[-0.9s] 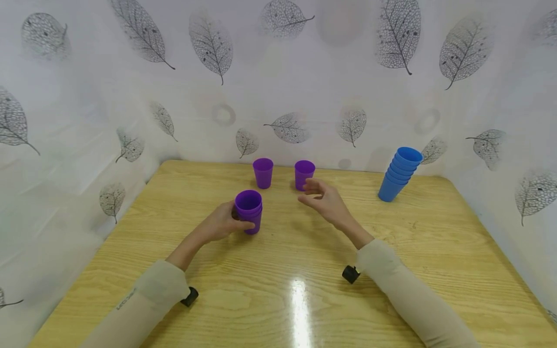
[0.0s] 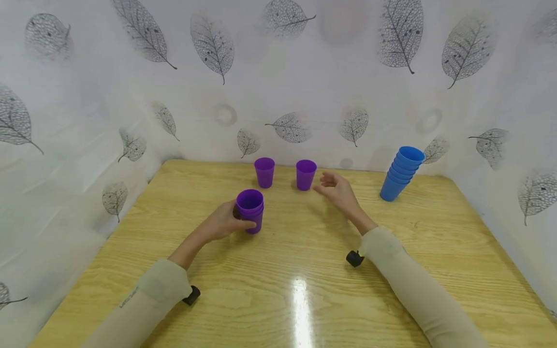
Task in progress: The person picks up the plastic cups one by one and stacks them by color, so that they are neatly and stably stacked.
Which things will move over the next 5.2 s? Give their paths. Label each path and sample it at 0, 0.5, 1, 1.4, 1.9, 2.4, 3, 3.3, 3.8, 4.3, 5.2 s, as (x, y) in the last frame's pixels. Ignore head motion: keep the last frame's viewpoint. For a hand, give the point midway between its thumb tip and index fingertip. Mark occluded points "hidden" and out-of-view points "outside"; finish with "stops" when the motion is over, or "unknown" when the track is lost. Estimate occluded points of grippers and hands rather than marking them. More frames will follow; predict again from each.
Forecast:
purple plastic cup: (305, 175) (305, 175) (305, 175) (305, 176) (311, 180) (314, 187) (315, 192) (313, 195) (300, 193) (278, 183) (255, 181)
right hand: (318, 180) (311, 172) (305, 170) (303, 170) (308, 174) (313, 181) (315, 187) (312, 189) (298, 187) (276, 176) (250, 175)

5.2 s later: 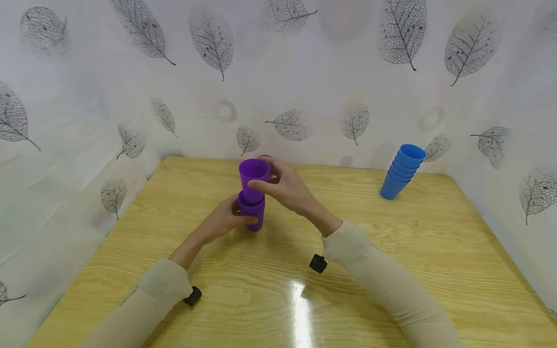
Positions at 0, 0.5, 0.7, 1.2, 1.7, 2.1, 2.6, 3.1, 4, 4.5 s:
purple plastic cup: (254, 180) (252, 190) stops
purple plastic cup: (262, 169) (262, 169) (262, 169) (262, 169) (262, 169) (262, 169) (262, 169) (259, 171) (274, 178) (291, 191)
right hand: (250, 173) (250, 175) (256, 173) (271, 166) (277, 164) (274, 166) (268, 165) (263, 165) (279, 170) (294, 183)

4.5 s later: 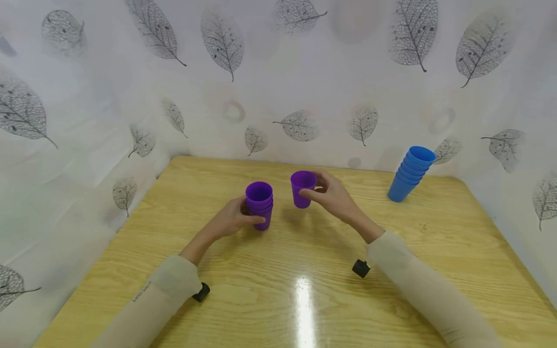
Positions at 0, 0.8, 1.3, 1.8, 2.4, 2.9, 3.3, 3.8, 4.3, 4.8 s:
purple plastic cup: (303, 189) (305, 198) (292, 185) (275, 175) (265, 177) (268, 179) (261, 189) (264, 189) (265, 187) (269, 180)
right hand: (301, 183) (302, 192) (286, 178) (267, 166) (257, 170) (260, 174) (268, 176) (299, 185) (324, 191) (350, 197)

